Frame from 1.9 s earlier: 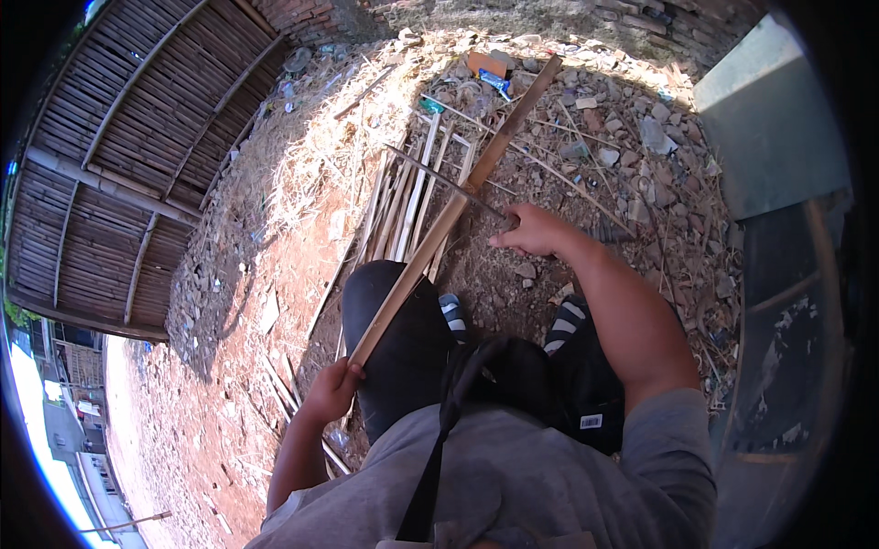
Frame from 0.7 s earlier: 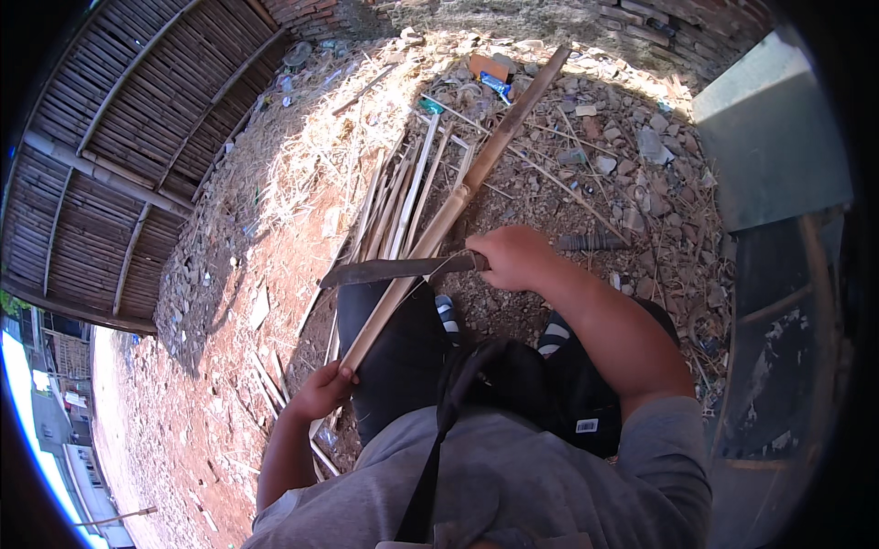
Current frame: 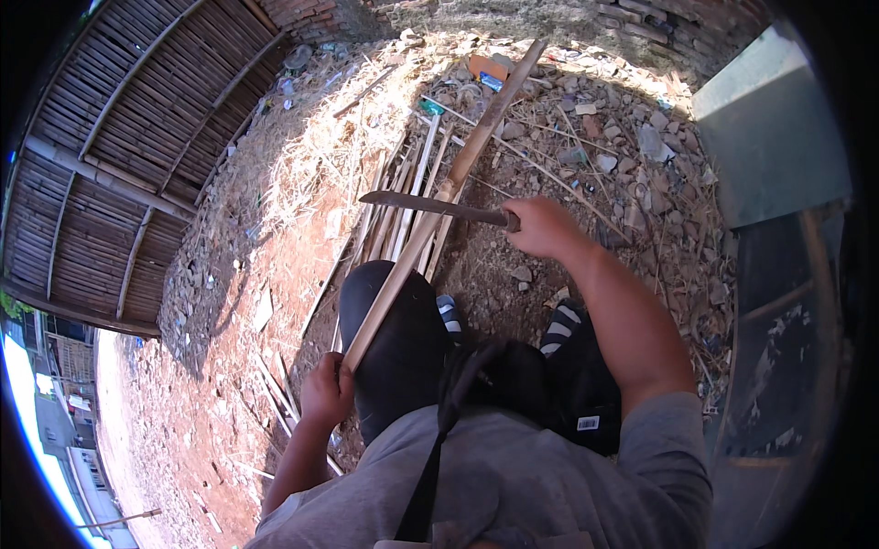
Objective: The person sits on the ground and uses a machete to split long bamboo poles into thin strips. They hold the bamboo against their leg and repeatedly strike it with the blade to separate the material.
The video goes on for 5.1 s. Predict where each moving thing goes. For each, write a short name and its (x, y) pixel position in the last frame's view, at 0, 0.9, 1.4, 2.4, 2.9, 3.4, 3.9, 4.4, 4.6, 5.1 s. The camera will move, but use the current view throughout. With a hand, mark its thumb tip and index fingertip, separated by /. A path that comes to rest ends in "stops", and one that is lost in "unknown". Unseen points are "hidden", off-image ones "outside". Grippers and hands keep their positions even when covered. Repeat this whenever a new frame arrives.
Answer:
machete: (446, 209) (434, 265) (500, 148) (453, 242) (470, 225) (472, 222) (438, 265) (470, 200) (450, 220) (472, 206)
long bamboo strip: (438, 209) (450, 221) (453, 234) (458, 233) (465, 234) (464, 236) (462, 226) stops
left hand: (345, 364)/(341, 361) (355, 365)/(333, 371) (345, 373)/(323, 379) (355, 368)/(332, 374) (355, 367)/(331, 373) (358, 364)/(333, 371) stops
right hand: (513, 235)/(511, 221) (509, 255)/(503, 244) (542, 208)/(553, 199) (520, 253)/(514, 244) (535, 240)/(534, 229) (538, 238)/(538, 228) (510, 267)/(508, 255) (523, 240)/(527, 224) (513, 254)/(518, 238) (539, 234)/(531, 223)

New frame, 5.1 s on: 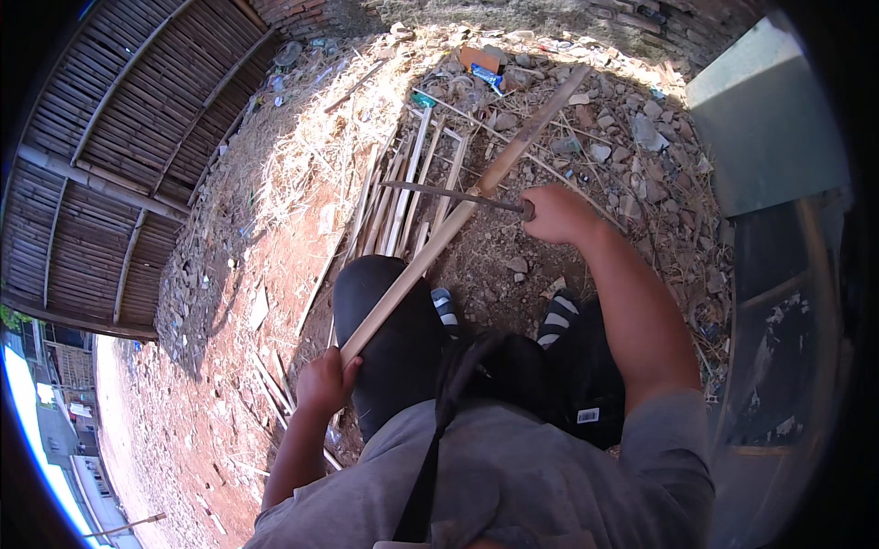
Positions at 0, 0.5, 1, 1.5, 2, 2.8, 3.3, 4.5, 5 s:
machete: (466, 196) (475, 214) (456, 214) (469, 194) (476, 193) (434, 213) (462, 198) (429, 234) (446, 236)
long bamboo strip: (461, 213) (469, 232) (463, 214) (464, 213) (468, 214) (448, 224) (453, 215) stops
left hand: (357, 357)/(335, 366) (364, 353)/(340, 357) (363, 356)/(341, 360) (364, 356)/(342, 359) (366, 352)/(343, 358) (367, 382)/(344, 382) (362, 368)/(342, 377) stops
right hand: (534, 223)/(525, 212) (537, 228)/(534, 217) (519, 234)/(524, 222) (540, 219)/(536, 210) (539, 220)/(535, 211) (506, 234)/(505, 223) (525, 221)/(522, 208) (515, 239)/(508, 229) (526, 230)/(520, 222)

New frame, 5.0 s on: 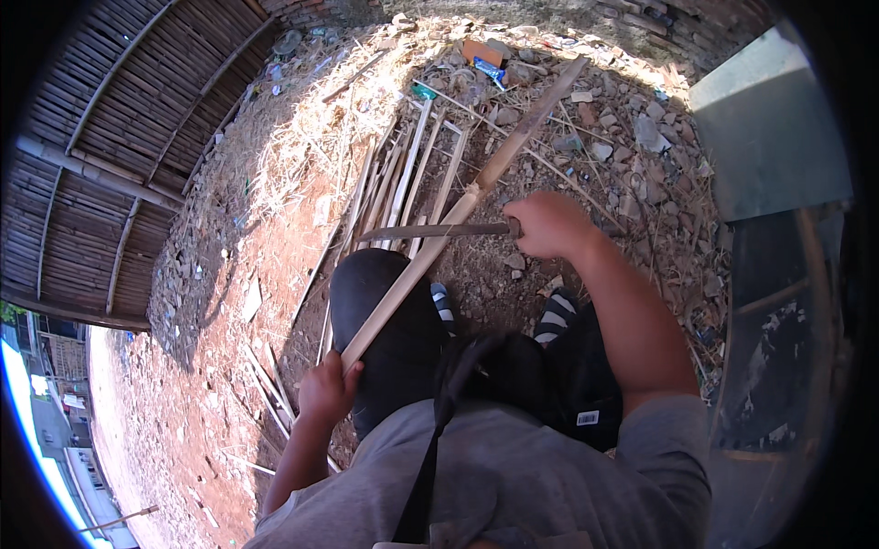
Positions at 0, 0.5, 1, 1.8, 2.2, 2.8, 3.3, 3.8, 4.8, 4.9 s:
machete: (448, 231) (469, 187) (472, 186) (458, 198) (479, 198) (484, 191) (426, 264) (489, 184) (426, 227) (419, 260)
long bamboo strip: (460, 211) (465, 210) (471, 207) (469, 203) (466, 215) (465, 209) (455, 203) (465, 204) (459, 192) (457, 199)
left hand: (359, 362)/(338, 368) (362, 359)/(339, 364) (363, 355)/(340, 358) stops
right hand: (530, 227)/(524, 219) (537, 217)/(535, 207) (540, 219)/(537, 209) (535, 218)/(530, 209) (548, 206)/(543, 198) (547, 204)/(545, 194) (516, 241)/(512, 228) (551, 212)/(557, 199) (513, 231)/(516, 220) (516, 229)/(517, 220)

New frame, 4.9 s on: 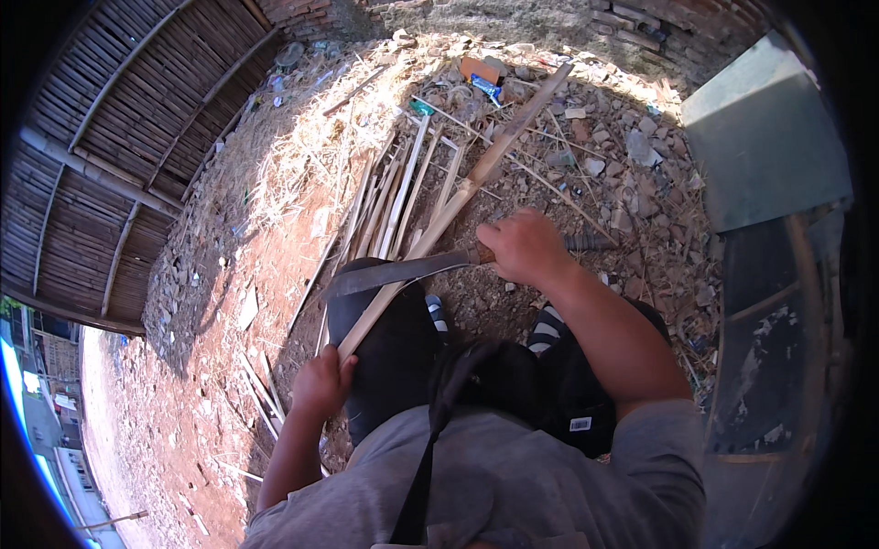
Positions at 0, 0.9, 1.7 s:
machete: (415, 268) (473, 187) (449, 197)
right hand: (509, 238)/(509, 229) (538, 217)/(540, 206) (524, 221)/(523, 211)

